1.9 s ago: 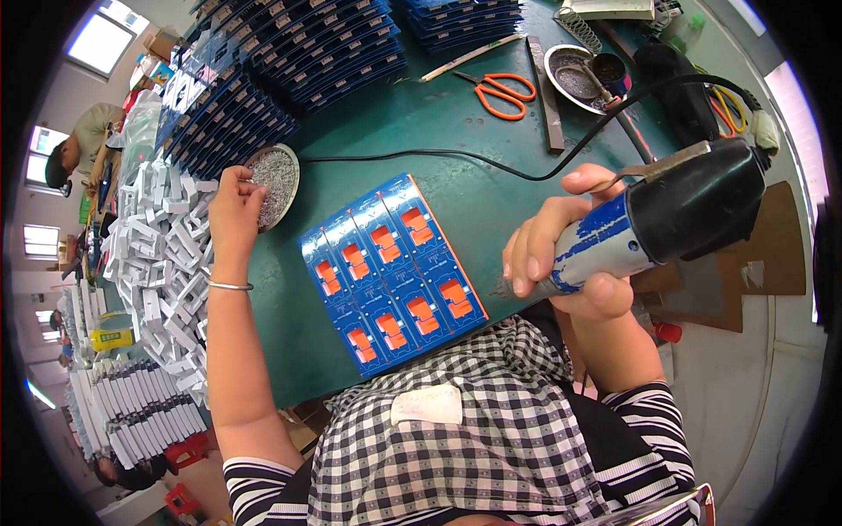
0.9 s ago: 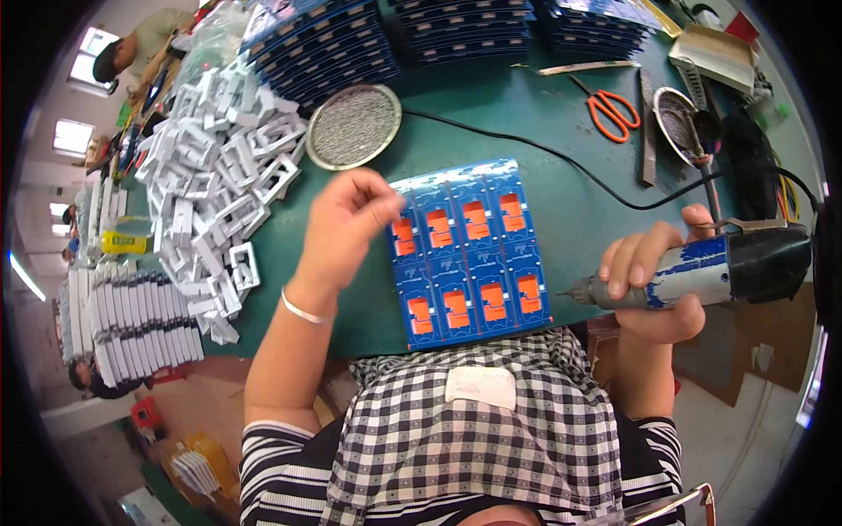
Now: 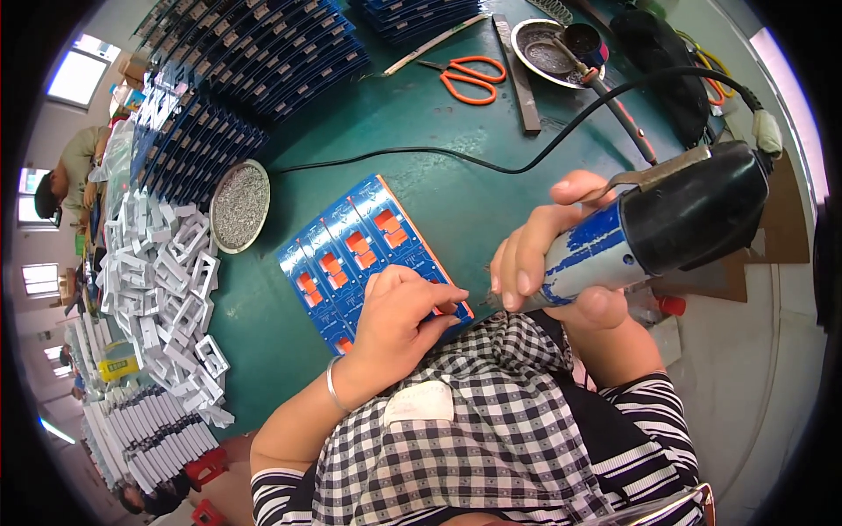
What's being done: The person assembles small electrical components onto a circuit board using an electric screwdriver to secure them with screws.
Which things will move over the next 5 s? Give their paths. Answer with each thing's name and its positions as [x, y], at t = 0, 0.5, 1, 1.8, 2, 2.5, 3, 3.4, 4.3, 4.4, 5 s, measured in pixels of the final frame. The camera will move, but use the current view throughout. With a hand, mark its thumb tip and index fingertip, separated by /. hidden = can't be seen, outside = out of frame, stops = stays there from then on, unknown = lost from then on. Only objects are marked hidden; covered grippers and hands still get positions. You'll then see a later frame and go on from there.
blue and black electric screwdriver: [629, 237] [626, 273] [639, 281] [622, 301] [609, 308] [579, 312] [532, 324] [509, 302] [614, 238] [607, 264] [609, 288]
left hand: [449, 323]/[463, 296] [456, 318]/[467, 291] [452, 318]/[461, 298] [453, 315]/[470, 276] [452, 316]/[468, 283] [456, 320]/[463, 299] [457, 334]/[458, 296] [459, 325]/[453, 292] [254, 203]/[250, 201] [247, 200]/[243, 197] [423, 333]/[428, 324]
right hand: [588, 318]/[564, 157] [570, 348]/[549, 199] [574, 349]/[567, 197] [528, 378]/[522, 229] [522, 384]/[502, 233] [479, 379]/[455, 263] [458, 368]/[421, 260] [448, 362]/[410, 267] [624, 287]/[555, 135] [602, 336]/[549, 149] [590, 365]/[546, 183]

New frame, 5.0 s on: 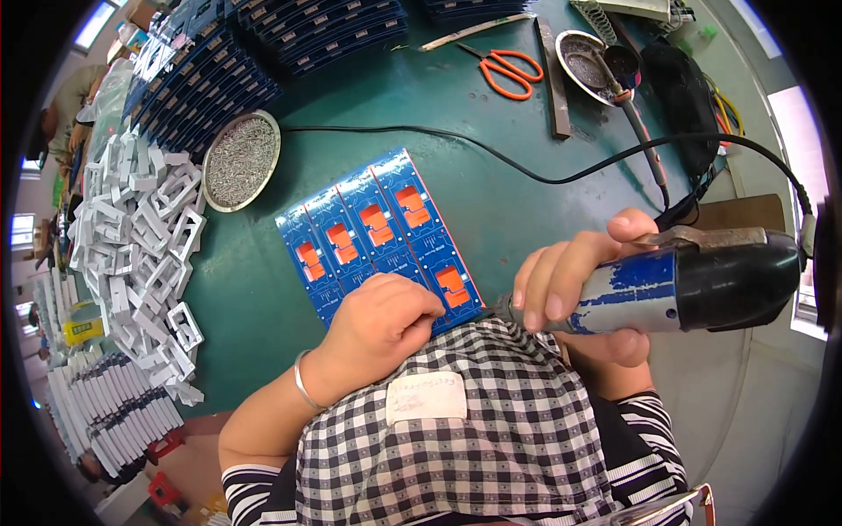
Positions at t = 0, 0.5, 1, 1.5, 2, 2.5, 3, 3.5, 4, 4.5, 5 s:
blue and black electric screwdriver: [662, 291] [660, 303] [648, 342] [604, 358] [573, 367] [566, 340] [646, 254] [640, 293] [628, 336] [588, 361] [550, 386]
left hand: [430, 319]/[439, 310] [440, 326]/[440, 317] [443, 323]/[445, 309] [451, 320]/[451, 308] [316, 203]/[308, 195] [263, 148]/[261, 146] [248, 166]/[247, 161] [432, 327]/[434, 321] [435, 321]/[437, 311] [444, 321]/[438, 315] [317, 210]/[313, 196]
right hand: [637, 358]/[616, 189] [633, 367]/[616, 209] [548, 401]/[579, 255] [491, 403]/[507, 280] [466, 405]/[473, 294] [469, 386]/[477, 269] [649, 292]/[599, 168] [623, 346]/[587, 194] [537, 402]/[567, 249] [486, 403]/[505, 279] [451, 402]/[458, 305]

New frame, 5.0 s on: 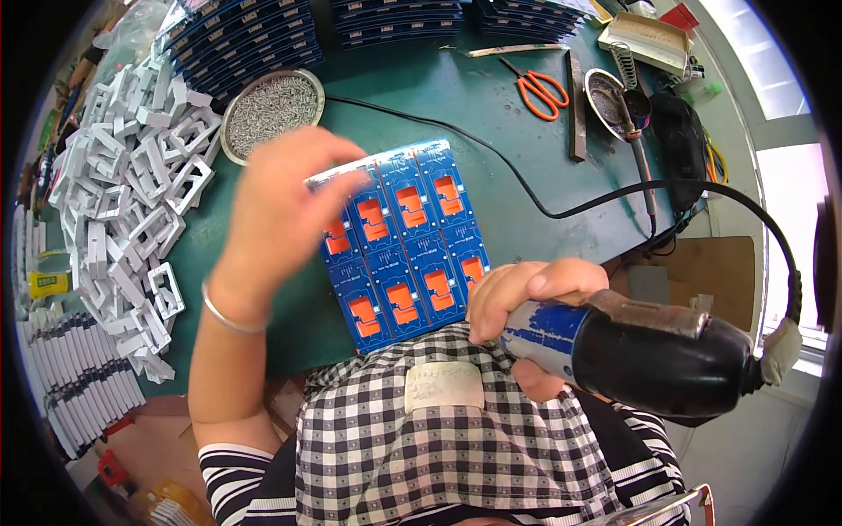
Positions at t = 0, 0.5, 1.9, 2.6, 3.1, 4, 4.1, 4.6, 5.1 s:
blue and black electric screwdriver: [605, 348] [606, 240] [628, 336] [591, 357] [555, 384] [628, 280] [627, 282] [622, 284] [620, 310]
left hand: [360, 180]/[356, 165] [287, 118]/[284, 114] [424, 324]/[427, 313] [429, 321]/[426, 311] [321, 170]/[321, 157] [284, 102]/[278, 98] [282, 103]/[279, 97] [394, 307]/[391, 297] [411, 327]/[412, 318]
right hand: [501, 377]/[537, 276] [570, 299]/[562, 190] [531, 386]/[578, 266] [483, 403]/[512, 289] [442, 398]/[442, 318] [598, 325]/[575, 173] [590, 331]/[574, 177] [577, 346]/[556, 188] [543, 374]/[554, 221]

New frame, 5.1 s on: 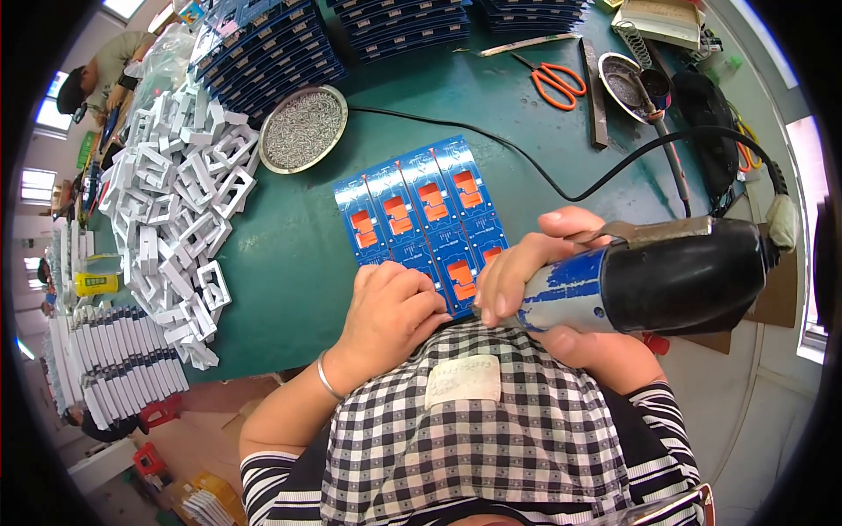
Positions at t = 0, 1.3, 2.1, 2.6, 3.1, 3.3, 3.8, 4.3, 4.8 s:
blue and black electric screwdriver: [618, 287] [532, 325] [544, 268] [514, 307] [487, 344] [472, 366] [505, 226] [554, 254] [535, 269]
left hand: [439, 319]/[438, 309] [403, 310]/[411, 304] [421, 326]/[418, 318] [425, 321]/[417, 314] [404, 314]/[401, 300] [326, 221]/[323, 208] [324, 112]/[322, 108] [342, 222]/[342, 216] [404, 329]/[402, 321]
right hand: [538, 355]/[542, 199] [438, 369]/[424, 269] [488, 339]/[469, 194] [435, 370]/[400, 246] [405, 379]/[368, 305] [394, 417]/[350, 311] [478, 301]/[442, 186] [530, 322]/[498, 181] [477, 375]/[441, 207]

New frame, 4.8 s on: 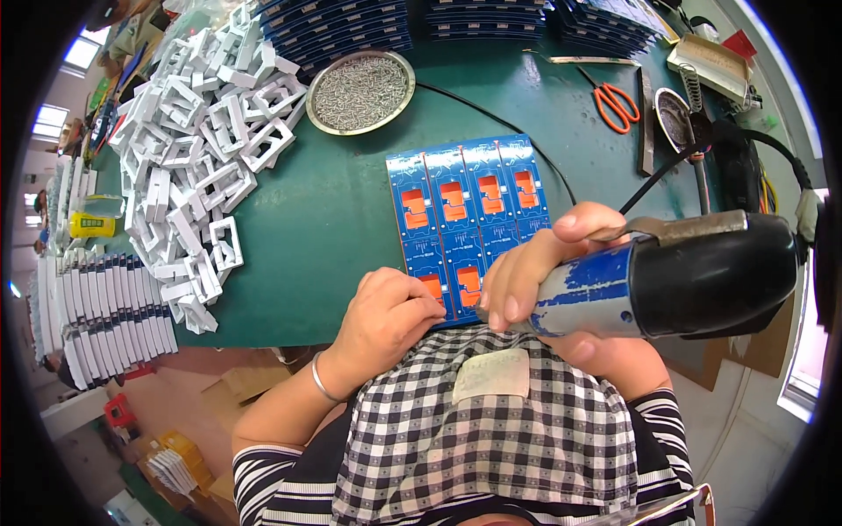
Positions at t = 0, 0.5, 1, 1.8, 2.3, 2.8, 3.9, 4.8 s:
blue and black electric screwdriver: [638, 287] [618, 302] [597, 315] [552, 347] [624, 230] [621, 273] [560, 310] [517, 319]
left hand: [433, 320]/[436, 312] [445, 322]/[443, 316] [447, 318]/[445, 308] [381, 96]/[382, 86] [382, 64]/[377, 60] [411, 320]/[415, 310] [420, 328]/[435, 287] [438, 331]/[432, 262]
right hand: [561, 380]/[558, 209] [546, 392]/[536, 229] [498, 394]/[493, 244] [449, 386]/[450, 281] [609, 280]/[566, 151] [562, 338]/[544, 175] [463, 382]/[430, 246] [413, 380]/[381, 287]

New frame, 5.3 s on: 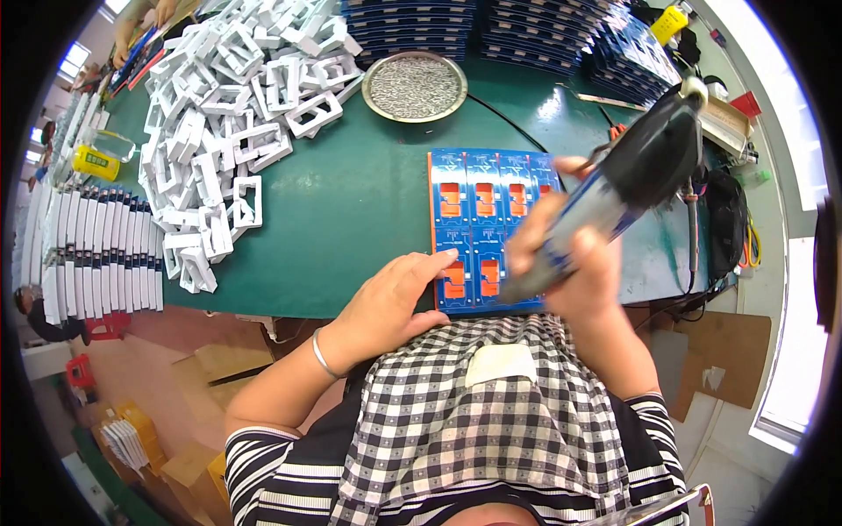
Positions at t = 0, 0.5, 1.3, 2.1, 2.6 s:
blue and black electric screwdriver: [605, 197] [611, 191] [637, 221] stops
blue circuit board panel with white housings: [500, 233] [505, 236] [401, 220] [282, 249] [34, 289]
left hand: [440, 321]/[454, 251] [430, 297]/[439, 256] [420, 361]/[364, 252] [221, 315]/[214, 268] unknown
right hand: [582, 234]/[565, 163] [609, 219]/[626, 187] [475, 270]/[448, 207] [491, 256]/[482, 235] [501, 251]/[492, 231]

